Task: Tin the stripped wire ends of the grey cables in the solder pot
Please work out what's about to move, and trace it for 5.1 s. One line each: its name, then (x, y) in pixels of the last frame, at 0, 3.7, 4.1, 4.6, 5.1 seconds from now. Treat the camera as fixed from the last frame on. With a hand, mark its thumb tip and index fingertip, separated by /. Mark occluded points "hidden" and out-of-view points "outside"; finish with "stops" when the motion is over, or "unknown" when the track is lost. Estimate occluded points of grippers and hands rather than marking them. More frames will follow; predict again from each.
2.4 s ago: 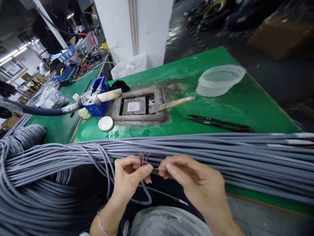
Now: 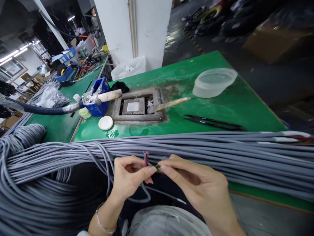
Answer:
grey cable with stripped coloured wire ends: (147, 163) (132, 104) (135, 105) (137, 101) (149, 110)
left hand: (160, 166)/(150, 171) (134, 107)/(134, 108) (134, 108)/(134, 109) (137, 105)/(136, 106) (168, 108)/(147, 121)

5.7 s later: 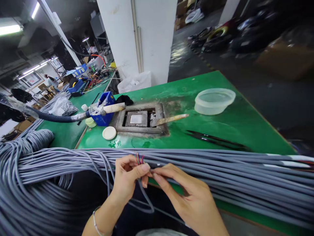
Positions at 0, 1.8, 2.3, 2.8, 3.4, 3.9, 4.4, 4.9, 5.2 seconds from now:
grey cable with stripped coloured wire ends: (141, 162) (133, 113) (137, 116) (143, 110) (149, 161) (150, 179) (147, 178) stops
left hand: (151, 165)/(146, 169) (135, 117)/(133, 119) (137, 118)/(137, 120) (149, 111)/(142, 118) (153, 164)/(149, 155) (157, 185)/(155, 178) (148, 181)/(150, 188) (152, 183)/(151, 182) (151, 182)/(150, 184)

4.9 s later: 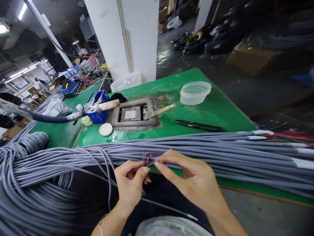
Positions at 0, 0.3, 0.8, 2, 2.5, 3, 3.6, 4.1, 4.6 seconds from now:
grey cable with stripped coloured wire ends: (146, 163) (145, 163) (145, 165) (141, 169) (149, 170) (147, 170) (148, 175) stops
left hand: (150, 165)/(148, 166) (149, 164)/(148, 168) (150, 164)/(149, 174) (147, 168)/(146, 176) (154, 171)/(152, 175) (152, 170)/(149, 176) (151, 177)/(144, 181) (155, 179)/(151, 187) (155, 179)/(145, 185)
right hand: (156, 161)/(156, 165) (156, 161)/(154, 164) (154, 161)/(150, 163) (182, 158)/(180, 165) (157, 167)/(155, 173) (156, 166)/(154, 173) (161, 167)/(158, 170) (158, 172)/(159, 178) (163, 171)/(159, 176)

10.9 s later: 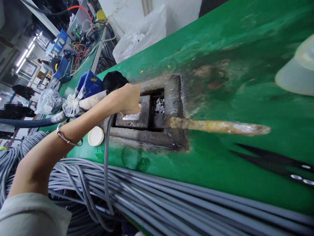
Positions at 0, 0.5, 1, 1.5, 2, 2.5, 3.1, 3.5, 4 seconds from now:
grey cable with stripped coloured wire ends: (130, 114) (128, 110) (95, 224) outside outside outside outside outside outside
left hand: (126, 110)/(129, 113) (121, 107)/(123, 114) unknown

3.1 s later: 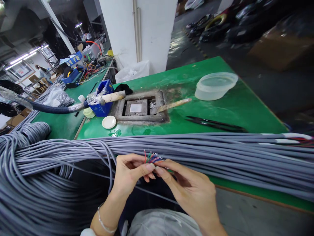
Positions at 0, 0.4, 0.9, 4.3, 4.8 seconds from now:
grey cable with stripped coloured wire ends: (150, 161) (168, 177) (169, 182) (137, 106) (155, 97)
left hand: (158, 165)/(151, 163) (176, 182)/(170, 187) (175, 183)/(170, 192) (135, 108)/(136, 110) (164, 96)/(156, 106)
right hand: (156, 165)/(153, 166) (199, 182)/(195, 185) (184, 174)/(181, 181) unknown

